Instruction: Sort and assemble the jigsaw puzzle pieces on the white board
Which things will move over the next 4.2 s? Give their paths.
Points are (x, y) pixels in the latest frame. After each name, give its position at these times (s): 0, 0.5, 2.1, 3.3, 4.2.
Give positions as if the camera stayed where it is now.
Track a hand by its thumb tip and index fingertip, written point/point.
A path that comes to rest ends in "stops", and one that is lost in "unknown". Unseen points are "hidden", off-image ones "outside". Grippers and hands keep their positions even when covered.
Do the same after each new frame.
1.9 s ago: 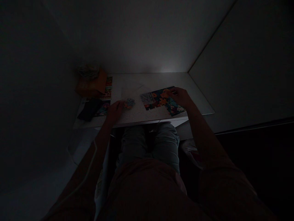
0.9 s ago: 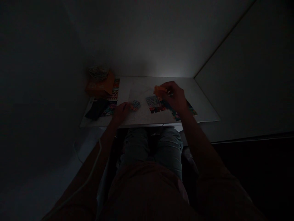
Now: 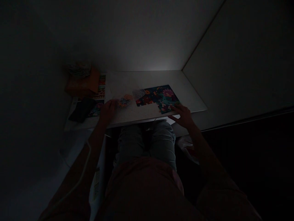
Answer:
clear plastic bag of puzzle pieces: (126, 99) (123, 98) (123, 99) (119, 99) (119, 99)
small orange-backed puzzle chunk: (165, 110) (155, 110) (149, 81) hidden hidden
long strip of joined puzzle pieces: (160, 99) (156, 99) (144, 101) (144, 100) (150, 90)
pink flower puzzle section: (169, 95) (166, 97) (157, 104) (159, 101) (158, 103)
dark puzzle section with orange flower: (144, 97) (140, 94) (133, 91) stops
left hand: (116, 102)/(119, 101) (113, 101)/(117, 99) (113, 101)/(118, 100) (108, 100)/(113, 99) (107, 99)/(112, 99)
right hand: (170, 117)/(171, 107) (166, 118)/(165, 108) (151, 82)/(150, 82) (141, 114)/(140, 109) (156, 83)/(156, 85)

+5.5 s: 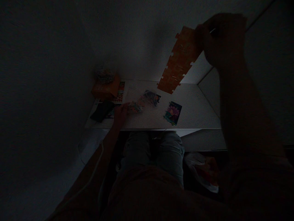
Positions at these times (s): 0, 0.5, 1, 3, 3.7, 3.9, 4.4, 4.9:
clear plastic bag of puzzle pieces: hidden (134, 105) (134, 105) (133, 105) (137, 104) (137, 105) (139, 104) (140, 101)
long strip of joined puzzle pieces: (179, 60) (154, 59) (132, 73) (137, 101) hidden hidden hidden hidden
right hand: (201, 28)/(197, 33) (167, 15)/(166, 29) (137, 48)/(138, 55) (144, 101)/(142, 101) (140, 98)/(142, 99) (141, 98)/(142, 98) (143, 104)/(140, 88) (143, 103)/(140, 77)

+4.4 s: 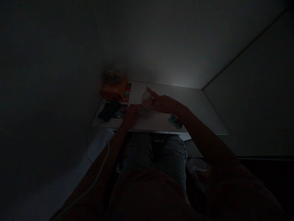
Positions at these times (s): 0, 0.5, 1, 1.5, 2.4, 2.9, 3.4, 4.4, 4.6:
clear plastic bag of puzzle pieces: (146, 106) (148, 103) (148, 106) (149, 105) (150, 105) (161, 107) (161, 105) (158, 106) (158, 105)
pink flower puzzle section: (176, 121) (176, 121) (176, 121) (181, 117) (180, 119) (182, 114) (184, 112) (182, 113) (180, 112)
left hand: (138, 113)/(142, 105) (146, 115)/(137, 100) (143, 111)/(139, 102) unknown
right hand: (151, 106)/(149, 90) (151, 105)/(151, 80) (165, 100)/(160, 91) (174, 133)/(174, 121) (174, 133)/(172, 126) (179, 123)/(174, 118) (190, 107)/(186, 106) (182, 103)/(180, 101) (177, 117)/(181, 109)

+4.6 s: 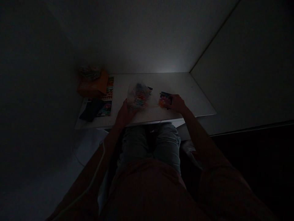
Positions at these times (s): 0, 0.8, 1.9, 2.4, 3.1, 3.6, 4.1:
pink flower puzzle section: (165, 100) (166, 100) (166, 104) (166, 104) (166, 104) (163, 100) (164, 94)
right hand: (164, 105)/(167, 97) (163, 101)/(169, 95) (144, 92)/(145, 89) (165, 104)/(168, 99) (167, 111)/(169, 106) (161, 103)/(164, 97) (162, 96)/(165, 91)

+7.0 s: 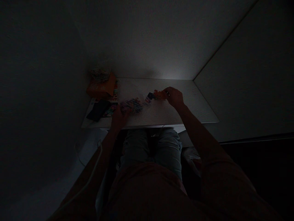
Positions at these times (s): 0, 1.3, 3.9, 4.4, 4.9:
dark puzzle section with orange flower: (159, 95) (133, 88) hidden hidden hidden
right hand: (164, 92)/(164, 93) (133, 74)/(137, 76) unknown

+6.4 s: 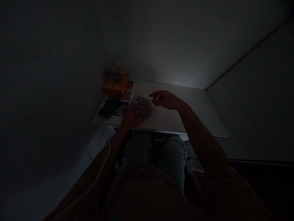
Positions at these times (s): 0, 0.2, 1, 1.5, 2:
clear plastic bag of puzzle pieces: (143, 105) (151, 103) (145, 88) (130, 77) (130, 82)
left hand: (147, 117)/(137, 102) (149, 121)/(133, 99) (146, 115)/(137, 102) (147, 118)/(137, 102) (127, 97)/(113, 89)
right hand: (153, 103)/(150, 98) (154, 94)/(150, 86) (149, 75)/(149, 68) (131, 73)/(134, 61) (122, 71)/(122, 64)

